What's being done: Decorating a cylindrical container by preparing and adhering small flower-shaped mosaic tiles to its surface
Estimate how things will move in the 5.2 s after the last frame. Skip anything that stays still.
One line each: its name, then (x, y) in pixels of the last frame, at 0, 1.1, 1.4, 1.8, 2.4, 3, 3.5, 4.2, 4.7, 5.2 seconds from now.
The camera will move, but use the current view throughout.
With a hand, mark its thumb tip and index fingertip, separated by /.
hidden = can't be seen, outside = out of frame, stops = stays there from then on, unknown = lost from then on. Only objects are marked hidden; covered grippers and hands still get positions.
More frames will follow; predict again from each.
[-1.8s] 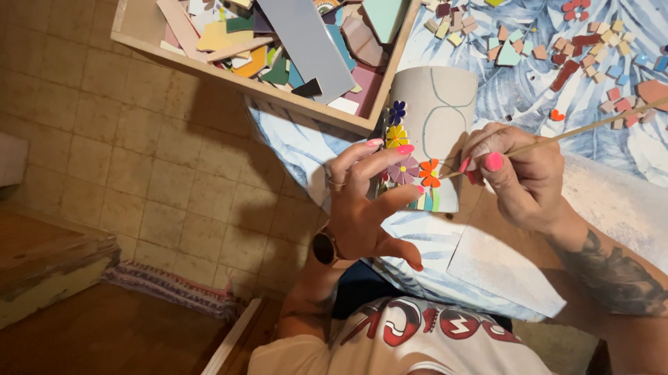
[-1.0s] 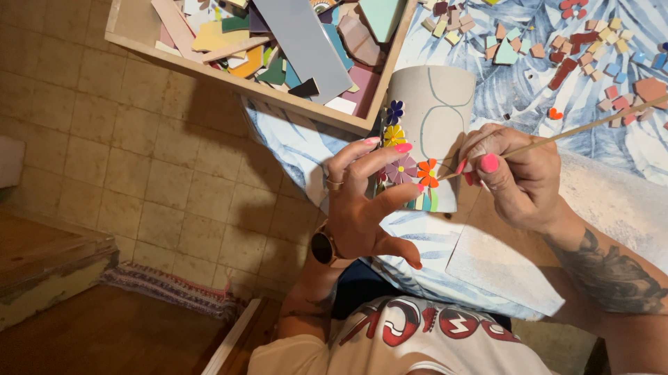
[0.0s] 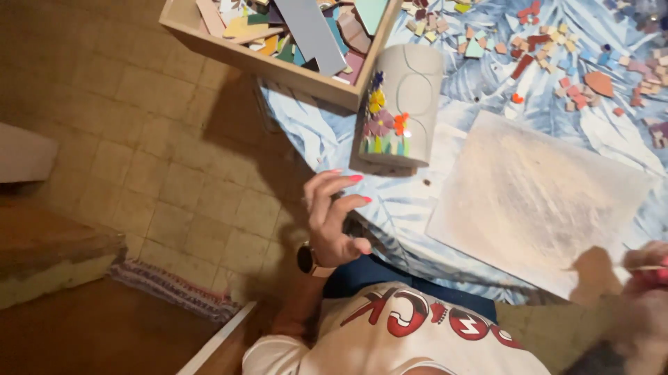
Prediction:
thin wooden stick: (637, 269) outside outside stops
small orange petal tile: (520, 100) hidden hidden hidden hidden hidden hidden hidden (524, 258) (523, 207)
left hand: (364, 252)/(365, 202) (512, 99)/(522, 87) (532, 124)/(560, 101) (527, 157)/(548, 141) (503, 252)/(514, 234) (506, 261)/(503, 244) (536, 267)/(543, 230) (551, 299)/(558, 294) (547, 286)/(554, 282) (537, 248)/(559, 239)
right hand: outside outside outside (595, 224)/(588, 207) (555, 191)/(574, 196) (554, 183)/(568, 186) (532, 233)/(532, 226) (529, 267)/(543, 253) (542, 271)/(514, 273) (554, 224)/(522, 239)

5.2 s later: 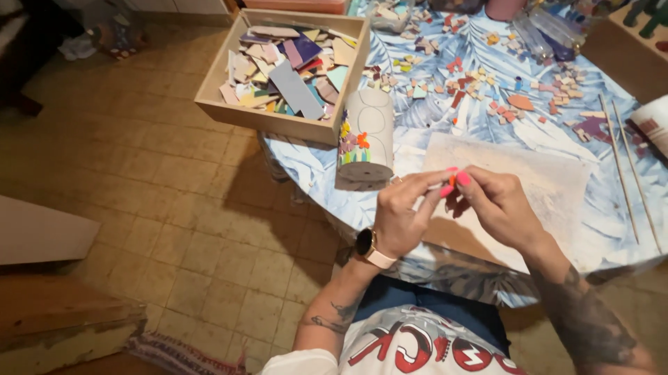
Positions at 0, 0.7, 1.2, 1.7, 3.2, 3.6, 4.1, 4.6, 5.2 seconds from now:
small orange petal tile: (453, 180) hidden hidden hidden (481, 222) hidden hidden hidden (469, 195)
left hand: (445, 187)/(453, 175) (466, 255)/(473, 229) (469, 290)/(476, 242) (464, 295)/(479, 247) (478, 227)/(489, 211) (477, 232)/(483, 214) (463, 261)/(463, 226) (471, 228)/(470, 196) (469, 201)/(475, 187)
right hand: (461, 176)/(448, 196) (491, 212)/(498, 215) (445, 158)/(458, 164) (477, 211)/(487, 212) (487, 213)/(484, 235) (483, 218)/(485, 232) (440, 158)/(452, 163) (519, 202)/(529, 199) (476, 190)/(480, 208)

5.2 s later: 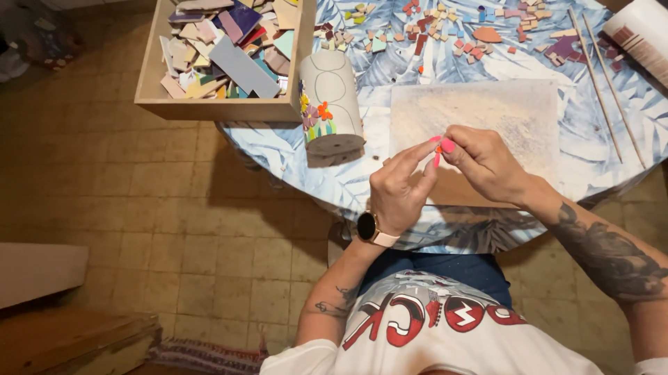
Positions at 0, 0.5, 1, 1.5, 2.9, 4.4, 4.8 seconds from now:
left hand: (439, 159)/(442, 142) (443, 178)/(438, 158) (447, 225)/(437, 186) (448, 230)/(433, 186) (446, 195)/(437, 163) (448, 220)/(440, 190) (450, 224)/(441, 189)
right hand: (445, 144)/(453, 162) (452, 152)/(459, 166) (409, 112)/(421, 115) (443, 174)/(457, 172) (479, 163)/(490, 169) (427, 158)/(435, 159) (427, 152)/(432, 152)

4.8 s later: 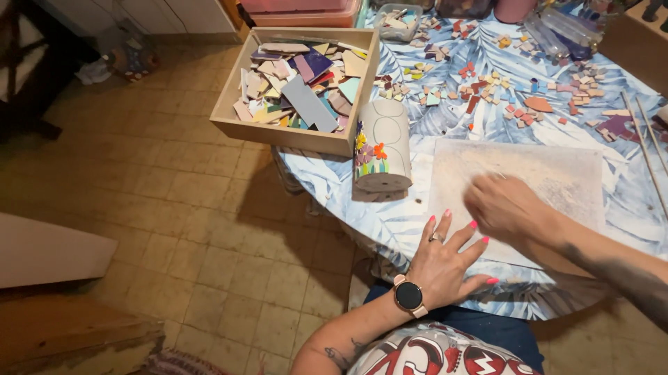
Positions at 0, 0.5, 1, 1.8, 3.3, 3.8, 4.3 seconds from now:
left hand: (491, 280)/(484, 243) (493, 283)/(482, 244) (489, 218)/(496, 199) (490, 259)/(483, 227) (501, 253)/(489, 218) (494, 234)/(501, 218) (491, 236)/(498, 222)
right hand: (471, 205)/(476, 206) (570, 245)/(573, 242) (497, 207)/(492, 225) (534, 234)/(549, 235) (551, 223)/(560, 232) (499, 218)/(498, 244) (492, 226)/(494, 244)

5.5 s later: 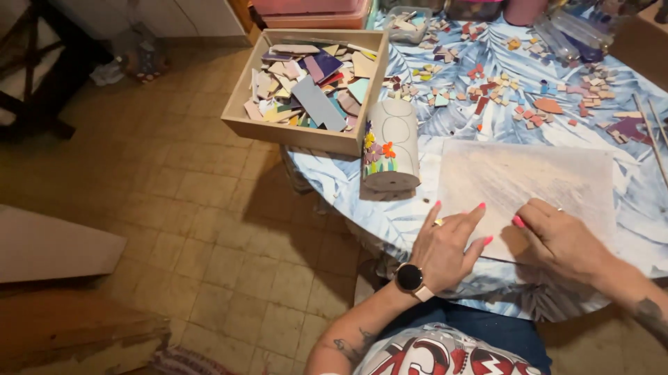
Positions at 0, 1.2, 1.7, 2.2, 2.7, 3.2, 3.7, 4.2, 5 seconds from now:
small orange petal tile: hidden hidden hidden (501, 190) (493, 197) (485, 204) (477, 211) (479, 210) (488, 218)
left hand: (488, 241)/(484, 208) (497, 224)/(490, 235) (497, 265)/(496, 234) (502, 261)/(497, 231) (499, 241)/(492, 213) (484, 210)/(482, 187) (472, 208)/(488, 196) (479, 209)/(492, 194) (490, 212)/(503, 195)
right hand: (517, 225)/(523, 230) (504, 230)/(514, 245) (523, 223)/(530, 224) (551, 170)/(554, 179) (506, 195)/(516, 189) (504, 192)/(512, 188) (501, 200)/(507, 193) (506, 203)/(518, 212) (497, 205)/(491, 224)

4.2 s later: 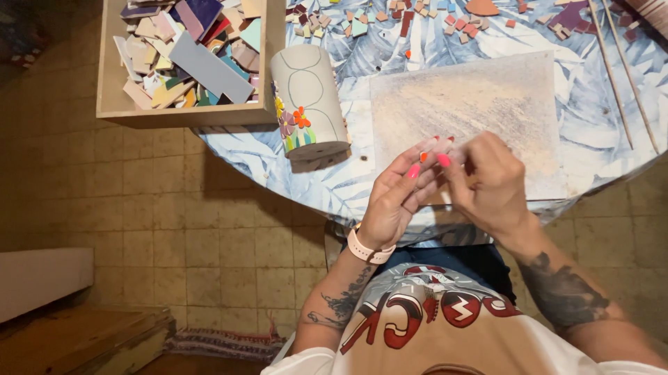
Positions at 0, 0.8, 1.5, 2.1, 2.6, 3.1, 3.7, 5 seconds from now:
small orange petal tile: (423, 157) (430, 168) (435, 168) hidden hidden hidden hidden (425, 173)
left hand: (415, 169)/(430, 144) (423, 180)/(434, 156) (430, 186)/(436, 155) (446, 205)/(440, 175) (445, 212)/(440, 182) (452, 226)/(438, 182) (452, 225)/(440, 178) (421, 190)/(412, 175)
right hand: (443, 156)/(458, 163) (433, 161)/(431, 184) (440, 160)/(435, 185) (476, 175)/(497, 175) (389, 112)/(406, 113) (420, 127)/(430, 127) (541, 151)/(540, 151) (429, 166)/(421, 191)

